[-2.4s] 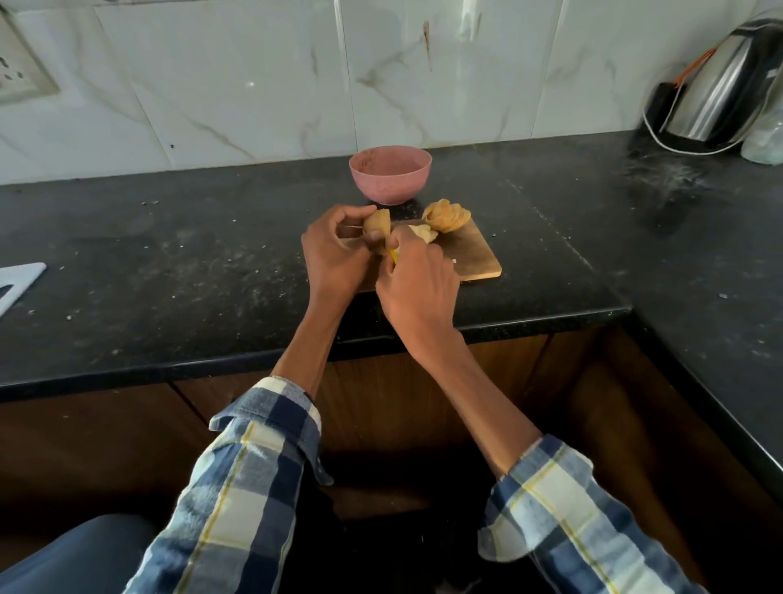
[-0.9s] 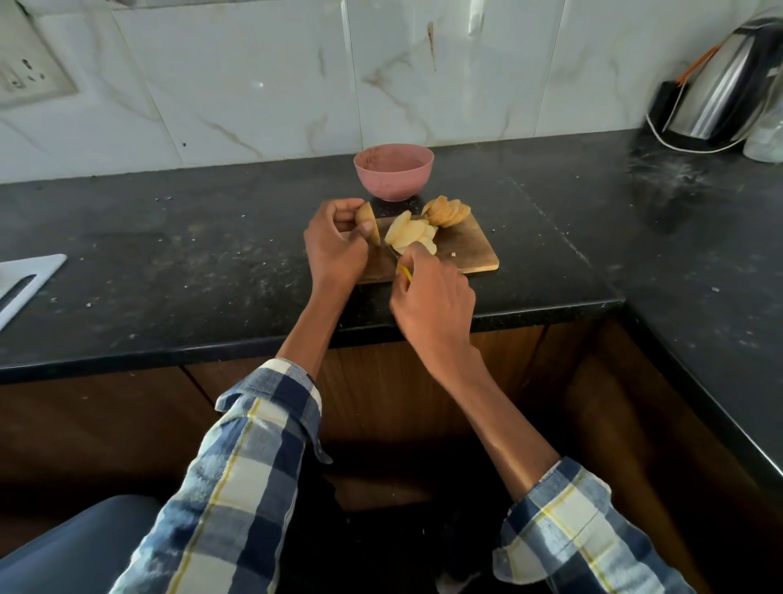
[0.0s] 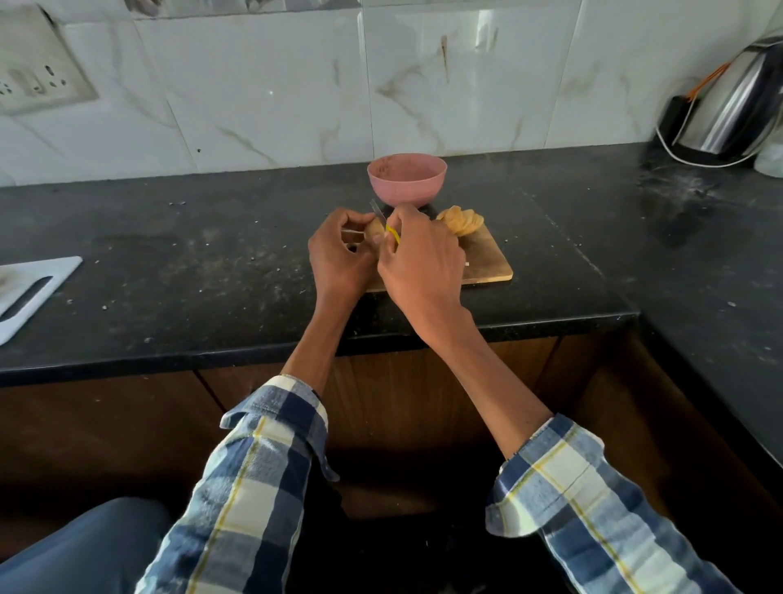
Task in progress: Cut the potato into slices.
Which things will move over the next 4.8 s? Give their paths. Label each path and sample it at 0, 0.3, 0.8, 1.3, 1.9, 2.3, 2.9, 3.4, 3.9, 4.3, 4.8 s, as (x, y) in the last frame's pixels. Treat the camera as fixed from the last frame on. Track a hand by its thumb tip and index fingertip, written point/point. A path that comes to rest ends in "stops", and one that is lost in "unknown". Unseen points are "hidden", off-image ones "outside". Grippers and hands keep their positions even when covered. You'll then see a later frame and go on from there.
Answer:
yellow-handled knife: (388, 225) (387, 233) (384, 238) (386, 246) (388, 268) (385, 273) (393, 278) (399, 255) (414, 245) (402, 265) (403, 272)
potato piece: (374, 231) (374, 235) (373, 232) (377, 232) (375, 234) (376, 235) (364, 232) (370, 233) (392, 244) (379, 263) (379, 264)
left hand: (376, 235)/(372, 225) (374, 238)/(373, 225) (372, 242)/(370, 222) (373, 245)/(370, 223) (371, 243)/(368, 224) (371, 246)/(370, 225) (363, 242)/(359, 224) (369, 244)/(367, 222) (384, 253)/(395, 234) (378, 261)/(384, 252) (376, 260)/(379, 249)
right hand: (385, 232)/(391, 223) (386, 238)/(390, 232) (382, 241)/(384, 238) (381, 248)/(384, 242) (383, 273)/(386, 261) (386, 284)/(386, 265) (390, 288)/(394, 271) (406, 262)/(412, 252) (419, 251)/(432, 240) (415, 264)/(415, 265) (402, 275)/(412, 264)

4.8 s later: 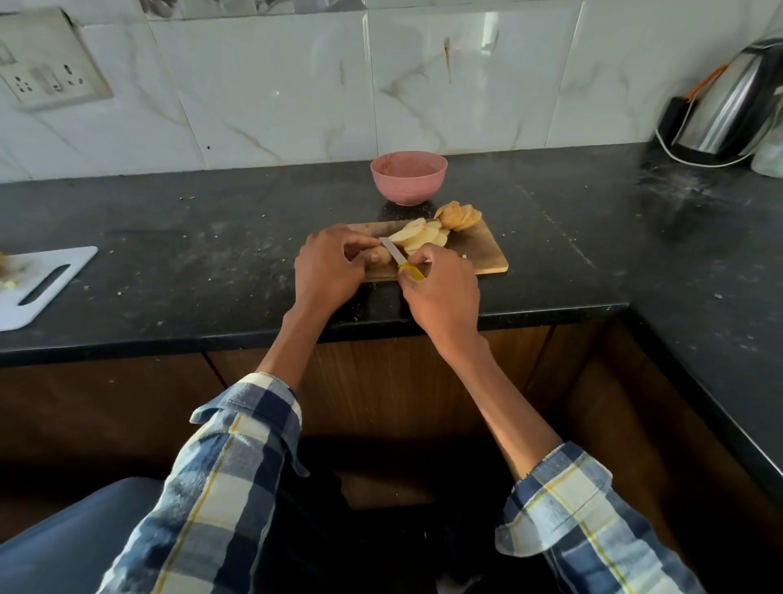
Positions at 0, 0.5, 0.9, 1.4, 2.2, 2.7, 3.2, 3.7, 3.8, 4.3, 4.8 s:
yellow-handled knife: (403, 262) (399, 260) (397, 259) (391, 264) (383, 271) (380, 276) (379, 276) (379, 275) (382, 275) (377, 274) (375, 274)
left hand: (377, 251)/(380, 240) (377, 251)/(377, 242) (376, 252)/(378, 244) (372, 254)/(377, 245) (376, 252)/(374, 241) (378, 254)/(373, 241) (365, 256)/(371, 242) (356, 263)/(369, 244) (355, 263)/(368, 245) stops
right hand: (402, 265)/(411, 255) (396, 264)/(407, 251) (392, 264)/(403, 253) (388, 267)/(400, 258) (376, 271)/(385, 268) (374, 282)/(384, 279) (373, 281)/(382, 272) (373, 281)/(383, 274) (370, 273)/(380, 268) (370, 277)/(380, 270) (368, 277)/(378, 274)

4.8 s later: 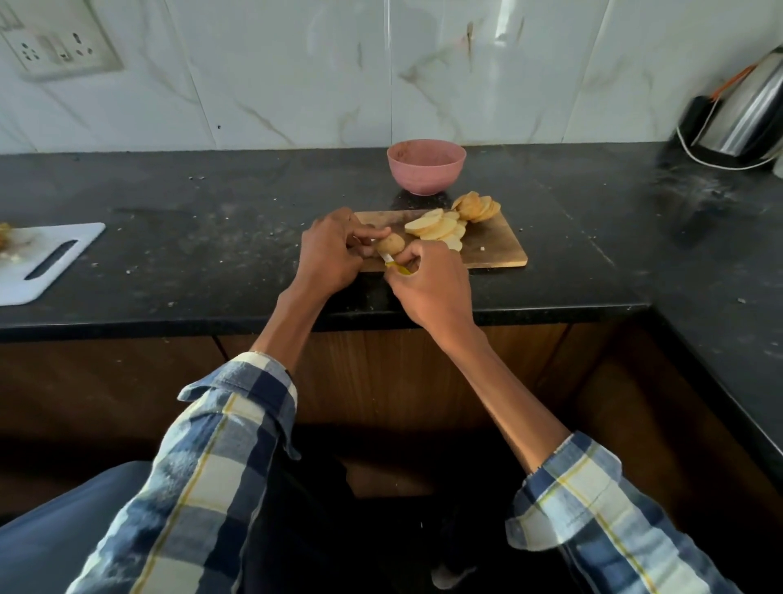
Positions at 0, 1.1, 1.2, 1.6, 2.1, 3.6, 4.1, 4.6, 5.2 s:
yellow-handled knife: (391, 263) (411, 271) (418, 273) (427, 268) (419, 249) (403, 249) (400, 248) (394, 246) (398, 255)
left hand: (367, 250)/(379, 236) (363, 249)/(386, 234) (373, 244)/(388, 232) (388, 239)/(384, 229) (391, 244)/(384, 231) (382, 243)/(387, 235) (373, 247)/(385, 233) stops
right hand: (385, 267)/(395, 263) (415, 276)/(419, 269) (428, 280)/(429, 272) (435, 275)/(440, 269) (418, 252)/(426, 248) (403, 250)/(413, 249) (397, 250)/(407, 246) (393, 250)/(401, 244) (395, 257)/(403, 254)

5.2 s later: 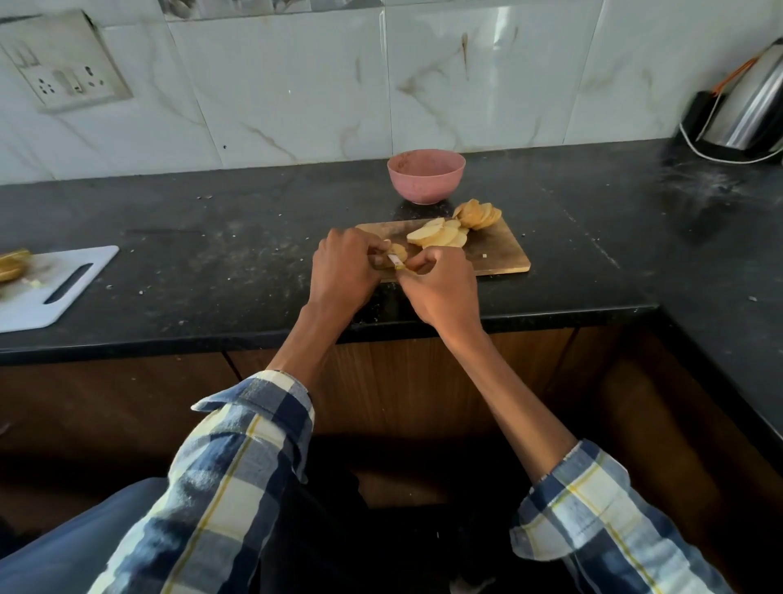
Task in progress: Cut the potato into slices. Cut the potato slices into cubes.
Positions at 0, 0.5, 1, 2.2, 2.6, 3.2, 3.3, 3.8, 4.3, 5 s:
yellow-handled knife: (400, 266) (391, 264) (418, 270) (481, 218) (482, 220) (474, 218) (479, 218) (461, 211) (505, 193) (489, 195)
potato piece: (394, 254) (393, 254) (391, 256) (396, 252) (397, 249) (415, 216) (426, 213) hidden hidden hidden
left hand: (377, 258)/(387, 244) (375, 263)/(384, 243) (373, 262)/(385, 245) (406, 253)/(406, 249) (408, 249)/(401, 243) (426, 214)/(417, 208) (433, 210)/(429, 205) (443, 233)/(433, 203) (450, 233)/(437, 196) (446, 225)/(439, 205)
right hand: (397, 267)/(406, 265) (389, 266)/(397, 266) (428, 278)/(430, 271) (491, 233)/(494, 217) (493, 233)/(495, 217) (442, 261)/(473, 236) (443, 259)/(473, 240) (450, 230)/(463, 230) (502, 211)/(496, 213) (488, 213)/(485, 215)

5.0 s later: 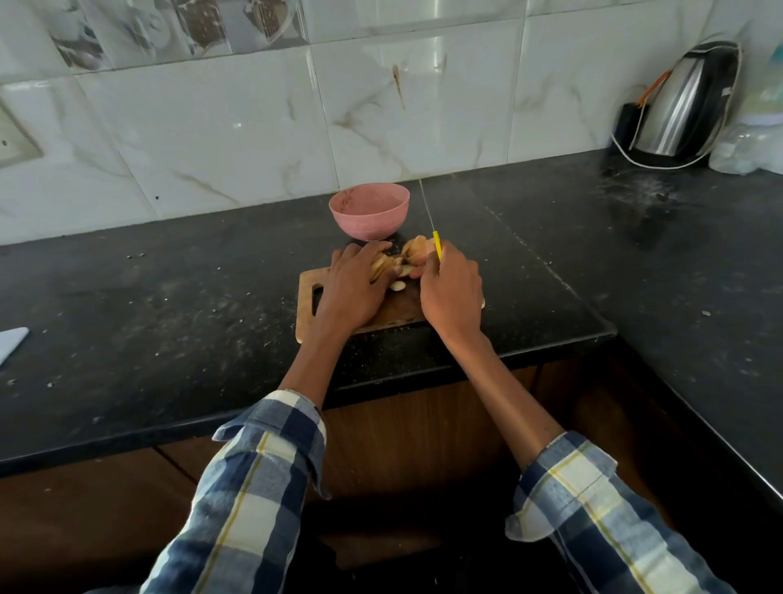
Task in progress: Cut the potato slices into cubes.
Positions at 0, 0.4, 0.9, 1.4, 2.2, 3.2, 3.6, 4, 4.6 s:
yellow-handled knife: (434, 231) (430, 233) (403, 254) (408, 250) (399, 258) (410, 301) (423, 300) (406, 300) (393, 303)
left hand: (394, 265)/(385, 244) (386, 258)/(370, 233) (385, 257)/(365, 238) (384, 250)/(374, 244) (342, 260)/(344, 249) (379, 295)/(377, 286) (375, 297)/(378, 289) (374, 298)/(377, 291) (372, 299)/(375, 296)
right hand: (435, 251)/(433, 251) (428, 247)/(418, 258) (388, 281)/(416, 282) (394, 276)/(416, 271) (378, 287)/(397, 290) (407, 310)/(412, 289) (414, 294)/(413, 277) (404, 298)/(400, 279) (387, 305)/(389, 283)

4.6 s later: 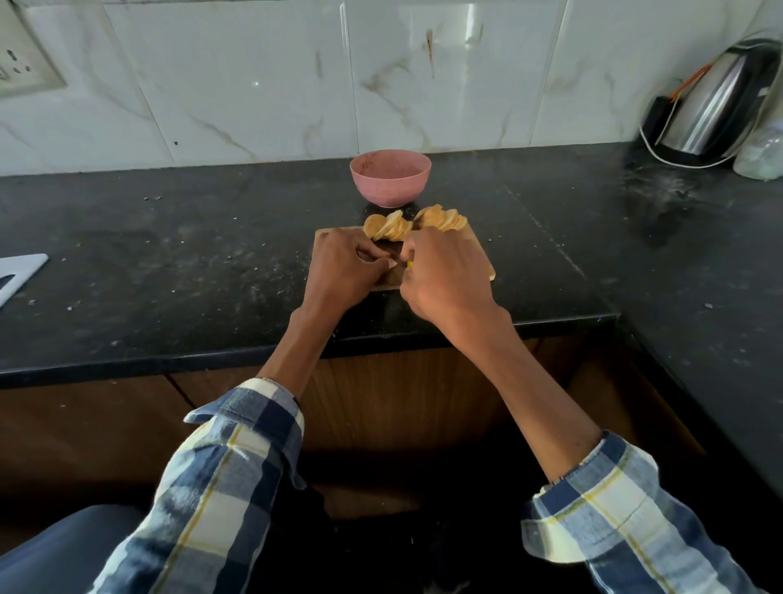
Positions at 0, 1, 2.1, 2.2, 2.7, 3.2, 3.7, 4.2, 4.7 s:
yellow-handled knife: (407, 263) (439, 274) (430, 266) (428, 268) (427, 268) (445, 273) (481, 240) (475, 234) (427, 198)
small potato scrap: (393, 262) (408, 265) (405, 264) (405, 264) (402, 264) (406, 263) (465, 255) hidden hidden
left hand: (386, 261)/(389, 257) (398, 266)/(406, 255) (403, 258)/(404, 258) (404, 258)/(405, 259) (396, 262)/(398, 259) (398, 260)/(400, 265) (453, 253)/(456, 250) (455, 258)/(457, 250) (421, 245)/(427, 254)
right hand: (402, 264)/(405, 244) (438, 272)/(439, 254) (429, 262)/(429, 253) (428, 266)/(429, 251) (427, 265)/(427, 258) (445, 275)/(441, 259) (483, 240)/(479, 231) (474, 236)/(474, 230) (428, 204)/(429, 194)

